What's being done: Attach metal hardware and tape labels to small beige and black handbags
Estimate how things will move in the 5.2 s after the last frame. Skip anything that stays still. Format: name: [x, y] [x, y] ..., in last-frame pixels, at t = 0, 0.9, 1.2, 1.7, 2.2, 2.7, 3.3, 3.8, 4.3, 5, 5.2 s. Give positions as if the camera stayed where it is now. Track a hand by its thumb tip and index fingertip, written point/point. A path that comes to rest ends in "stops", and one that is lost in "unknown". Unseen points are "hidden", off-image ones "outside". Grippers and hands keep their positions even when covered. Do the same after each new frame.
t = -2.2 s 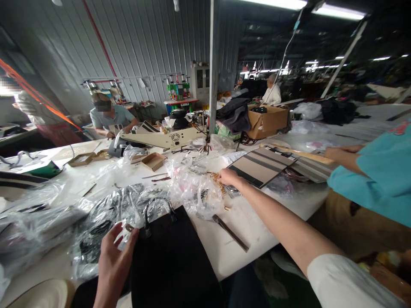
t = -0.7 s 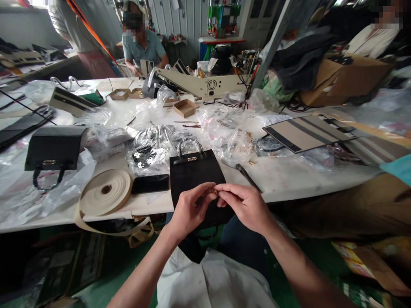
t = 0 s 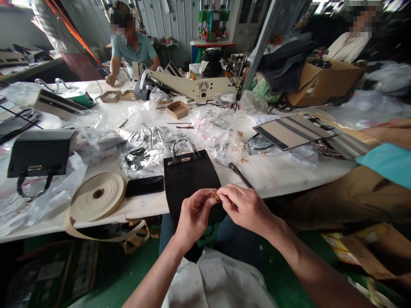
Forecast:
black handbag: [191, 181] [191, 181] [191, 181] [191, 181] [191, 181] [191, 181] [191, 181] [192, 188] [192, 191] stops
gold turn-lock clasp: [216, 197] [221, 207] [220, 212] [223, 211] [222, 204] [217, 204] [219, 193] [195, 173] [198, 171] [194, 173] [194, 171]
left hand: [217, 199]/[219, 195] [225, 212]/[225, 207] [226, 218]/[226, 214] [227, 217]/[228, 207] [217, 206]/[224, 202] [211, 204]/[215, 210] [197, 195]/[197, 186] [179, 164]/[181, 160] [176, 160]/[179, 161] [180, 155]/[176, 154] [181, 156]/[175, 160]
right hand: [224, 197]/[217, 200] [230, 214]/[227, 215] [231, 219]/[226, 221] [229, 214]/[228, 206] [225, 211]/[223, 199] [217, 209]/[215, 205] [215, 195]/[214, 190] [192, 176]/[192, 174] [195, 174]/[196, 169] stops

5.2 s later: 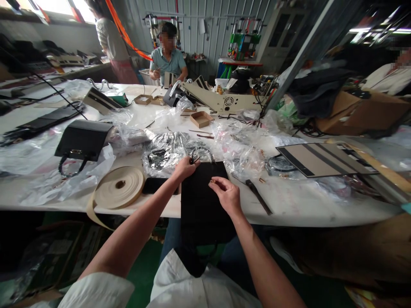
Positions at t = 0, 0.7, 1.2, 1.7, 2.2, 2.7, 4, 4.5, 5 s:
left hand: [201, 163]/[194, 166] [194, 160]/[191, 161] [194, 161]/[192, 160] [196, 169]/[192, 164] [199, 175]/[195, 172] [200, 174]/[195, 172] [198, 176]/[195, 173] [197, 177]/[196, 172] unknown

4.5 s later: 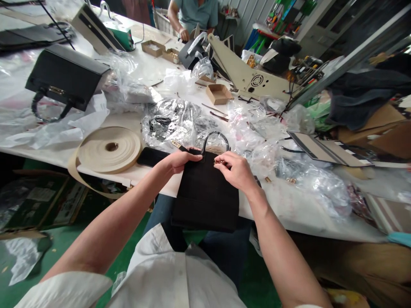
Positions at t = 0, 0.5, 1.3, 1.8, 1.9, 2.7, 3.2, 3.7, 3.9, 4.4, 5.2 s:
black handbag: [207, 192] [207, 192] [207, 194] [210, 198] [211, 195] [211, 200] [209, 202] [215, 199] [212, 197] [209, 197] [205, 195]
gold turn-lock clasp: [217, 163] [216, 164] [215, 163] [217, 168] [218, 165] [214, 168] [210, 168] [214, 168] [208, 169] [215, 164] [211, 161]
small gold strap fitting: hidden hidden hidden hidden hidden hidden hidden hidden hidden [277, 164] [200, 175]
right hand: [216, 164]/[214, 162] [217, 165]/[212, 165] [215, 165]/[211, 170] [225, 164]/[232, 142] [224, 166]/[236, 146] [218, 169]/[224, 163] [221, 162]/[227, 161] [228, 187]/[238, 190] [257, 178]/[255, 183] [276, 169]/[271, 168] [201, 173]/[200, 173]

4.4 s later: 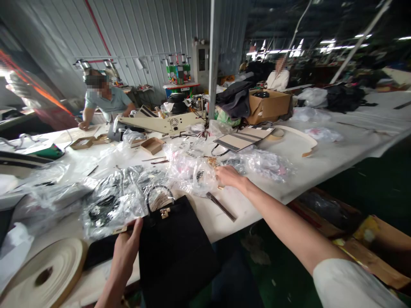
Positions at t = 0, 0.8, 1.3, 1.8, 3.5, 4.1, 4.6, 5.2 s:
black handbag: [175, 250] [160, 257] [157, 261] [155, 263] [145, 267] [138, 271] [135, 272] [161, 259]
gold turn-lock clasp: [165, 212] [151, 218] hidden hidden [141, 221] hidden hidden [149, 223]
small gold strap fitting: [217, 174] [148, 238] [136, 227] [130, 230] [133, 239] [124, 239] [121, 241] [121, 244]
left hand: [146, 217]/[142, 222] [126, 228]/[131, 241] [121, 231]/[135, 236] [118, 233]/[128, 246] [110, 237]/[121, 250] [104, 244]/[116, 265] [108, 245]/[118, 269] [128, 241]/[127, 237]
right hand: [219, 178]/[216, 179] [146, 237]/[150, 235] [134, 230]/[137, 226] [127, 234]/[134, 230] [129, 244]/[139, 230] [122, 242]/[128, 235] [122, 242]/[124, 240] [121, 261]/[115, 244]

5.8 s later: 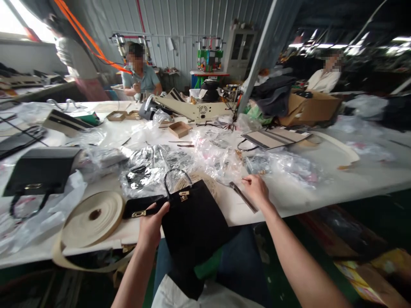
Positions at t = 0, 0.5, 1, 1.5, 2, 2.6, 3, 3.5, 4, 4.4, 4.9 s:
small gold strap fitting: [243, 180] [245, 177] [196, 206] [192, 199] [190, 184] [205, 187] [209, 179] [231, 207] [231, 208] [233, 205] [197, 204]
right hand: [242, 181]/[242, 182] [245, 175]/[247, 174] [199, 206]/[193, 197] [194, 198]/[190, 185] [190, 184]/[189, 184] [206, 189]/[206, 188] [212, 183]/[210, 178] [235, 209]/[230, 204] [234, 209]/[228, 206] [236, 210]/[232, 205] [200, 203]/[195, 189]

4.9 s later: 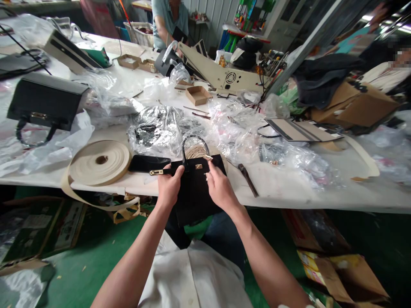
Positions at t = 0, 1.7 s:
small gold strap fitting: [206, 175] [218, 164]
right hand: [210, 174]/[207, 160] [220, 165]/[217, 166]

